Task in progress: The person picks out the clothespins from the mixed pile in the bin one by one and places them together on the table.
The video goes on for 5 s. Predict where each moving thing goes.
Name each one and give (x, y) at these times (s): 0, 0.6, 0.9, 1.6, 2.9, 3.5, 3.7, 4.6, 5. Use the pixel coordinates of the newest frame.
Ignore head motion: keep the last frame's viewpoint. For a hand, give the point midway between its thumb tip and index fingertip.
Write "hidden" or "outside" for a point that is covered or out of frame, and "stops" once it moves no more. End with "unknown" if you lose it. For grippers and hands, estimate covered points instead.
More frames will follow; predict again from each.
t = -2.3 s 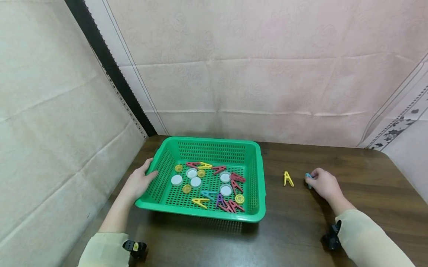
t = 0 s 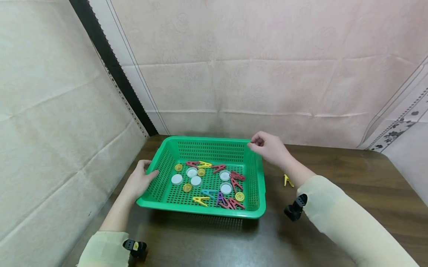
red clothespin: (237, 177) (237, 177) (237, 177) (237, 177) (237, 177) (233, 181) (233, 182) (226, 182) (224, 181)
right hand: (248, 145) (226, 149) (224, 148) (221, 155) (218, 178) (215, 181) stops

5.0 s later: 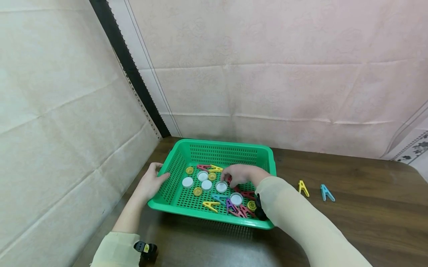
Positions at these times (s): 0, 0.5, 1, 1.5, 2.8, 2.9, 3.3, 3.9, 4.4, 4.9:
red clothespin: (235, 187) (228, 188) (228, 189) (227, 189) (221, 181) (221, 178) (233, 170) (256, 166) (274, 164) (303, 161)
right hand: (224, 185) (216, 182) (219, 186) (218, 188) (216, 179) (217, 178) (230, 170) (255, 165) (275, 161) (304, 160)

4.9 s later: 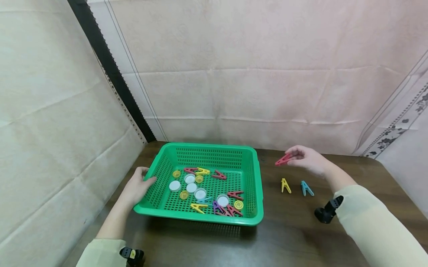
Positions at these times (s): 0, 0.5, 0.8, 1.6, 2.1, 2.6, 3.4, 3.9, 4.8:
red clothespin: (284, 159) (307, 167) (314, 170) (327, 185) (327, 190) stops
right hand: (285, 158) (309, 165) (316, 169) (330, 184) (331, 190) (330, 194) (327, 197) stops

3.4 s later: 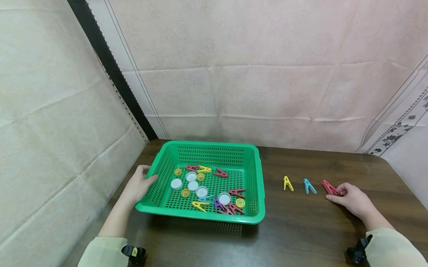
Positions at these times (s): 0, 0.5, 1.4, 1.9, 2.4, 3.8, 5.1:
right hand: (330, 195) (329, 197) (329, 196) (333, 186) (317, 169) (265, 148) (242, 147)

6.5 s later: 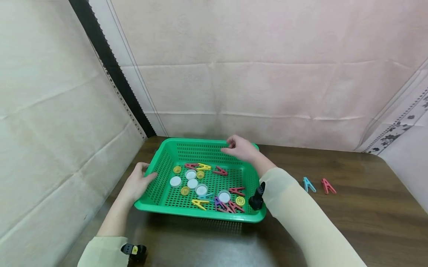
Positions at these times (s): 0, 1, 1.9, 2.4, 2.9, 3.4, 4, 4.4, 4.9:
red clothespin: (221, 172) (221, 172) (221, 172) (221, 172) (220, 170) hidden hidden hidden (208, 169)
right hand: (223, 147) (217, 160) (216, 164) (214, 168) (212, 169) (208, 173) (205, 175) stops

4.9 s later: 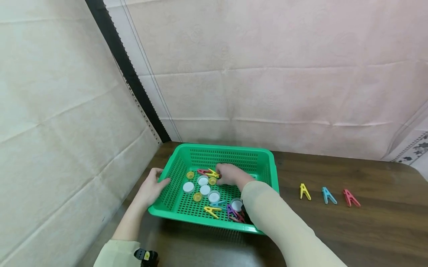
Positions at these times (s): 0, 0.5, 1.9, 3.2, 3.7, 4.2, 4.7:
red clothespin: (220, 175) (220, 171) (234, 159) (269, 155) (283, 157) (316, 163) (333, 177)
right hand: (215, 179) (214, 173) (228, 161) (266, 156) (285, 157) (318, 164) (333, 179)

